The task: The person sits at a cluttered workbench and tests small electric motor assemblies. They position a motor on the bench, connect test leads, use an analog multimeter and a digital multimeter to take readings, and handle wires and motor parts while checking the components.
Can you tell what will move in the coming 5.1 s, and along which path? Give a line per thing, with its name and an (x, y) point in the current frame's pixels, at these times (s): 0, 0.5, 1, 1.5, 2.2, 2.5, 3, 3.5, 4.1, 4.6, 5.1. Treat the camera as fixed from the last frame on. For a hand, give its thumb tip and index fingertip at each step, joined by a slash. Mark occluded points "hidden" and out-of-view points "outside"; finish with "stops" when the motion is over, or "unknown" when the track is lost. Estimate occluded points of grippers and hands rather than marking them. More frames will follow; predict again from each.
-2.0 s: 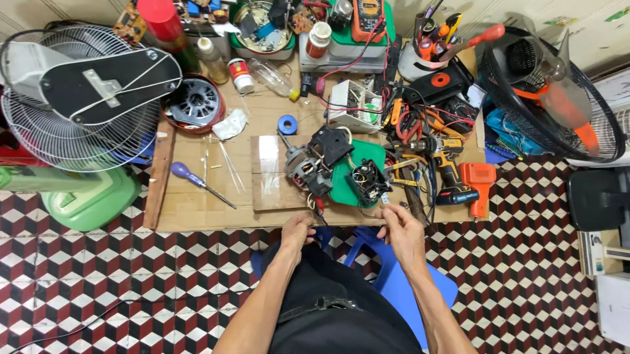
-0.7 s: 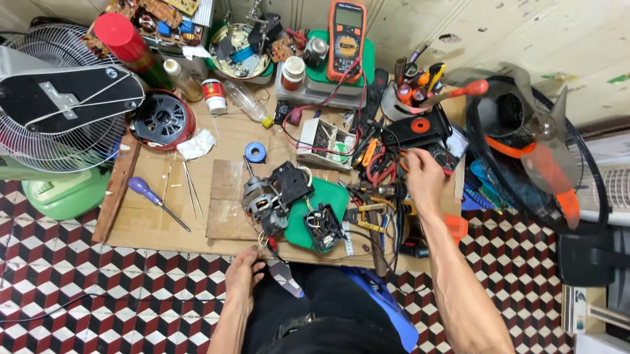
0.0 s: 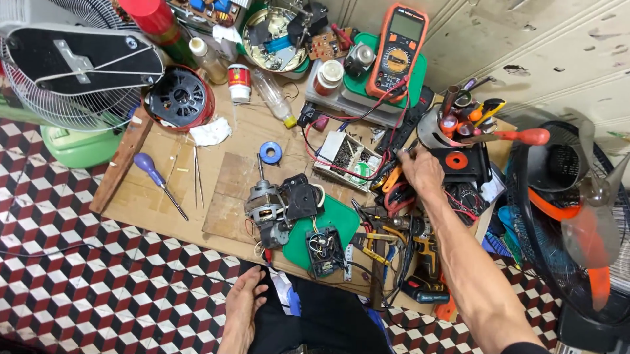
black power cord with plug: (411, 187) (412, 180) (408, 179) (400, 171) (401, 164) (399, 164) stops
left hand: (256, 275)/(260, 271) (258, 277)/(263, 272) (289, 275)/(295, 275) (295, 280)/(300, 289) (276, 296)/(282, 304) (276, 297)/(282, 306) (278, 295)/(284, 306) (279, 296)/(285, 304) (280, 294)/(285, 302) (280, 294)/(286, 304) (263, 281)/(262, 269)
right hand: (401, 153)/(412, 155) (407, 153)/(416, 147) (400, 154)/(405, 142) (393, 150)/(399, 146) (393, 148)/(401, 140) stops

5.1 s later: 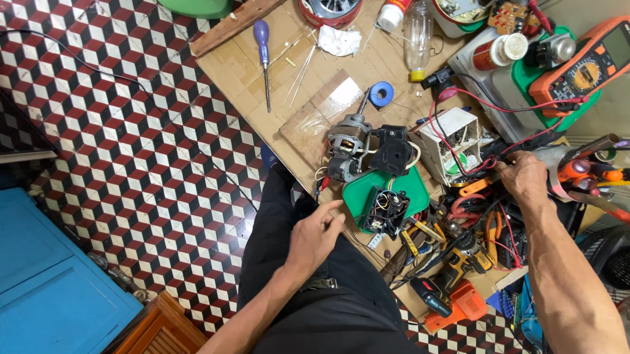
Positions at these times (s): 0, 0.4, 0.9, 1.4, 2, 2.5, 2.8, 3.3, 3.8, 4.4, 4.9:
left hand: (341, 217)/(341, 205) (337, 179)/(352, 185) (334, 168)/(357, 178) (334, 170)/(357, 178) (336, 170)/(358, 180) (338, 170)/(358, 182) (340, 170)/(358, 183) (341, 172)/(357, 185) (342, 173)/(359, 185) (348, 173)/(360, 185) (350, 174)/(361, 186)

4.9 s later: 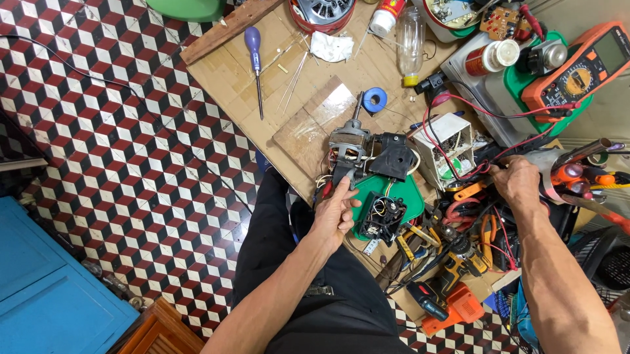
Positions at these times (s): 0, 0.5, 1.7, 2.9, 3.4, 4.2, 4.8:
grey electric fan motor with wires: (348, 150) (349, 152) (350, 152) (355, 159) (337, 165) stops
black power cord with plug: (492, 182) (493, 182) (490, 181) (496, 195) (461, 260) stops
test lead with red alligator clip: (326, 190) (326, 190) (326, 190) (326, 190) (326, 190) (333, 199) (321, 215)
left hand: (344, 181)/(356, 193) (346, 181)/(356, 194) (344, 181)/(355, 193) (343, 186)/(355, 199) (300, 226)/(302, 237) (320, 207)/(325, 204) (309, 217)/(307, 215)
right hand: (491, 167)/(503, 162) (490, 168)/(503, 163) (489, 167)/(501, 161) (503, 179)/(516, 172) (385, 266)/(378, 265) (326, 202)/(334, 201) (315, 218)/(320, 218)

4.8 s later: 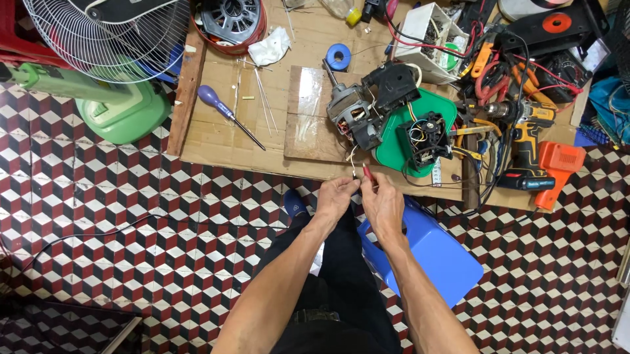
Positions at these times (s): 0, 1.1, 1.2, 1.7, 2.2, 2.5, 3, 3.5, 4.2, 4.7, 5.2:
grey electric fan motor with wires: (354, 114) (383, 120) (381, 121) (367, 113) (364, 103) (361, 80) (355, 78) (364, 70) (380, 93) (385, 104) (384, 102)
left hand: (358, 182)/(356, 183) (373, 171)/(373, 156) (372, 169)/(367, 158) (333, 128)/(334, 133) (344, 128)/(343, 133) (342, 131)/(340, 126) (342, 131)/(343, 123) (356, 116)/(357, 96) (367, 113)/(365, 105) (364, 109)/(361, 105) (365, 107)/(362, 104)
right hand: (366, 177)/(370, 174) (500, 164)/(499, 157) (420, 182)/(417, 174) (369, 164)/(366, 165) (382, 149)/(392, 137) (370, 112)/(372, 99) (366, 109)/(370, 106) (373, 106)/(376, 111) (386, 173)/(386, 169) (377, 159)/(377, 155) (378, 170)/(374, 170)

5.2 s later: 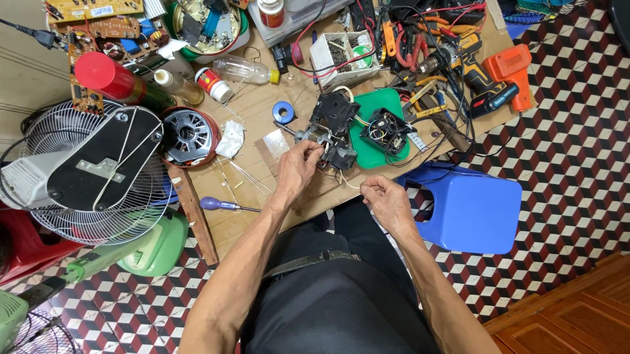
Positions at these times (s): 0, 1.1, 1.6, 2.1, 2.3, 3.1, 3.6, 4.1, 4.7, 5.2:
left hand: (320, 150)/(318, 148) (361, 179)/(362, 182) (358, 180)/(359, 184) (342, 177)/(356, 185) (339, 185)/(342, 181) (344, 181)/(346, 181) (343, 181)/(345, 180) (345, 186)/(343, 180) (350, 184)/(347, 180) (337, 185)/(342, 179)
right hand: (364, 187)/(362, 188) (366, 190)/(368, 192) (367, 191)/(369, 192) (370, 188)/(372, 188) (371, 183)/(372, 185) (375, 166)/(376, 170) stops

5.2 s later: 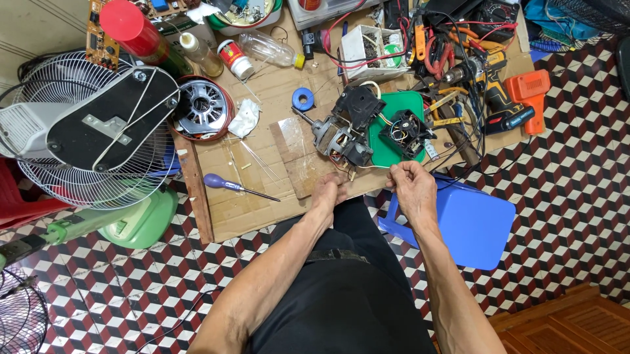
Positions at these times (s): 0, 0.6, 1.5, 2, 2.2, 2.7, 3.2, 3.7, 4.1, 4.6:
black power cord with plug: (474, 81) (474, 81) (474, 81) (474, 81) (474, 81) (480, 109) (473, 115) (474, 137) (463, 143) (473, 142)
left hand: (339, 180)/(344, 174) (356, 173)/(353, 169) (351, 165)/(351, 172) (355, 171)/(352, 172) (352, 173)/(351, 177) (356, 176)/(349, 177) (360, 175)/(357, 176) (359, 175)/(355, 177) (352, 181)/(345, 180) (351, 177)/(347, 177)
right hand: (394, 168)/(391, 170) (396, 169)/(393, 173) (389, 166)/(387, 172) (405, 166)/(404, 171) (416, 162)/(414, 165) (504, 125)/(490, 137) (481, 159)/(480, 146) (525, 159)/(516, 160) (485, 177)/(485, 168) (504, 177)/(503, 175)

